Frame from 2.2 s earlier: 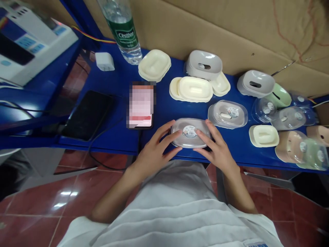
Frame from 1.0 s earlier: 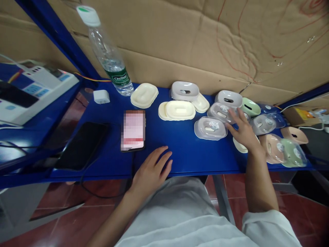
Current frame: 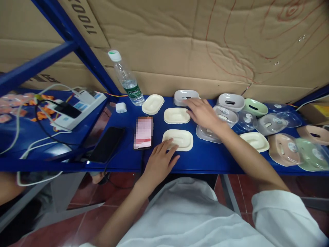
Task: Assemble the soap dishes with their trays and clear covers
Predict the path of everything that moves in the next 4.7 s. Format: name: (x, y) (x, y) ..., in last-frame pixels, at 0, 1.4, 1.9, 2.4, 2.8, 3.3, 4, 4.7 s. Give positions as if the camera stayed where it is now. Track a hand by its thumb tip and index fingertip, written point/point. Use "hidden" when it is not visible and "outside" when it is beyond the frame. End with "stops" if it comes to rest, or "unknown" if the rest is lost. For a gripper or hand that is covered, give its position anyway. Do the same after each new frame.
grey soap dish: (186, 97) (178, 145) (177, 145) (177, 145) (176, 145) (176, 146) (176, 139) (173, 100)
clear plastic cover: hidden (178, 102) (178, 102) (182, 101) (175, 132) (174, 143) (174, 137) (172, 98)
left hand: (177, 155)/(178, 147) (172, 158)/(170, 150) (172, 158)/(172, 152) (172, 158)/(171, 152) (173, 158)/(162, 139) (173, 158)/(167, 142) (171, 157)/(163, 140) (169, 157)/(170, 145)
right hand: (188, 112)/(182, 105) (188, 159)/(176, 154) (186, 110)/(182, 100) (183, 109)/(183, 93) (182, 144)/(175, 124) (180, 159)/(171, 137) (180, 151)/(171, 129) (173, 112)/(172, 97)

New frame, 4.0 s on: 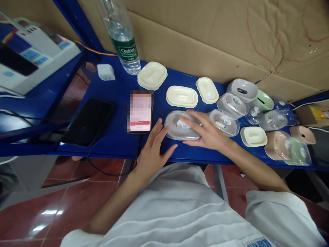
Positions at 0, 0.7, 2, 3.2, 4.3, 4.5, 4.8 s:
cream soap tray: (182, 96) (182, 96) (181, 132) hidden hidden hidden hidden
grey soap dish: (182, 126) (182, 74) (180, 85) stops
clear plastic cover: (182, 124) (182, 72) (180, 81) stops
grey soap dish: (243, 89) (243, 89) (236, 102) (183, 128) stops
grey soap dish: hidden hidden hidden (243, 90) (239, 89) (238, 89) (221, 87)
cream soap tray: (207, 90) (207, 90) (207, 90) (209, 89) (206, 100) stops
left hand: (175, 145)/(169, 125) (171, 144)/(175, 132) (173, 146)/(175, 139) (172, 144)/(174, 135) stops
right hand: (184, 139)/(180, 114) (181, 91)/(181, 71) (243, 122)/(242, 113) (205, 100)/(211, 82) unknown

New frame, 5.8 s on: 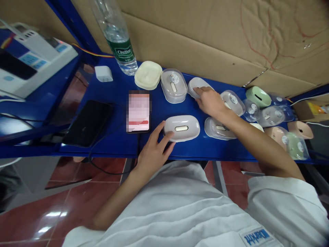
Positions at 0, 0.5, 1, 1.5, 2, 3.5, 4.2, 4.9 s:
grey soap dish: (181, 128) (190, 106) (198, 104) stops
grey soap dish: (199, 88) (204, 128) (192, 128) (185, 132) (191, 139) (190, 136) (201, 138) (201, 138)
clear plastic cover: (251, 109) (251, 109) (251, 109) (251, 110) (254, 106) hidden (202, 103) (195, 118)
clear plastic cover: hidden hidden hidden hidden hidden hidden (206, 91) (239, 94)
left hand: (172, 142)/(173, 134) (177, 119)/(178, 103) (182, 145)/(184, 133) (179, 144)/(178, 140) (182, 151)/(183, 139) (182, 149)/(184, 137) (210, 110)/(200, 106) (198, 134)/(194, 134)
right hand: (199, 99)/(194, 90) (214, 146)/(199, 137) (195, 142)/(186, 136) (244, 117)/(256, 107) (253, 114)/(261, 106) unknown

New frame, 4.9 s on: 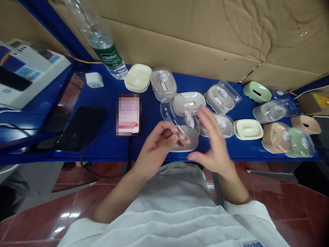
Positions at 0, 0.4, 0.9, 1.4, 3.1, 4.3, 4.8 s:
grey soap dish: (189, 104) (189, 104) (189, 104) (189, 104) (195, 94) (169, 115) (184, 117)
grey soap dish: (184, 140) (179, 138) (177, 138) (178, 138) (188, 99) stops
clear plastic cover: (178, 119) (186, 129) (178, 136) (180, 136) (189, 97) stops
clear plastic cover: (229, 93) (229, 93) (229, 93) (229, 93) (236, 90) (326, 134) (285, 128)
left hand: (179, 136)/(177, 135) (172, 152)/(170, 139) (171, 152)/(169, 133) (170, 153)/(169, 136) (190, 111)/(199, 99) (168, 120)/(164, 111) (182, 127)/(183, 115)
right hand: (190, 149)/(201, 108) (194, 146)/(194, 126) (188, 152)/(180, 138) (188, 150)/(174, 148) (232, 100)/(233, 88) (321, 148)/(312, 135) unknown

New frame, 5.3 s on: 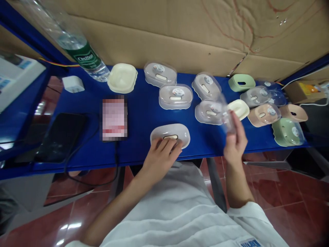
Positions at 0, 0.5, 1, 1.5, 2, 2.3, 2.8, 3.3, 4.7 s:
grey soap dish: (170, 137) (167, 138) (167, 138) (233, 78) (223, 83) stops
clear plastic cover: (224, 115) (166, 136) (166, 135) (235, 74) (223, 81) stops
cream soap tray: (122, 78) (122, 78) (122, 78) (122, 78) (122, 78) (122, 78) (132, 75) (161, 122) (135, 115)
cream soap tray: (239, 110) (239, 110) (239, 110) (239, 110) (239, 110) (239, 110) (237, 128) (192, 138) (195, 128)
green soap dish: (242, 83) (242, 83) (242, 83) (242, 83) (242, 83) (242, 83) (242, 83) (242, 83) (163, 132)
left hand: (178, 150)/(183, 144) (161, 153)/(156, 133) (162, 151)/(159, 134) (158, 148)/(157, 133) (157, 148)/(161, 139) (128, 100)/(124, 87) (148, 86)/(134, 81) (161, 137)/(163, 134) (134, 141)/(135, 129)
right hand: (226, 134)/(229, 112) (180, 153)/(173, 136) (178, 152)/(171, 133) (229, 93)/(247, 70) (221, 94)/(229, 80) (239, 103)/(240, 92) (229, 141)/(230, 135) (194, 158)/(189, 151) (159, 151)/(154, 142)

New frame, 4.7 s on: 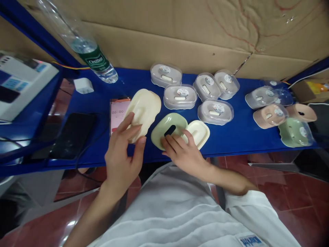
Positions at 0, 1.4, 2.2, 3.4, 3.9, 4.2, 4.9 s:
green soap dish: (169, 130) (163, 136) (165, 132) (166, 131) (165, 130) (165, 126) (164, 125)
clear plastic cover: (283, 97) (283, 97) (275, 99) hidden (166, 130) (165, 126) (157, 123)
left hand: (141, 138)/(143, 126) (154, 155)/(158, 147) (160, 147)/(161, 140) (166, 148)/(159, 133) (164, 145)/(160, 130) (162, 144)/(159, 130) (161, 143)/(156, 131)
right hand: (165, 149)/(159, 140) (171, 148)/(163, 141) (266, 99)/(265, 87) unknown

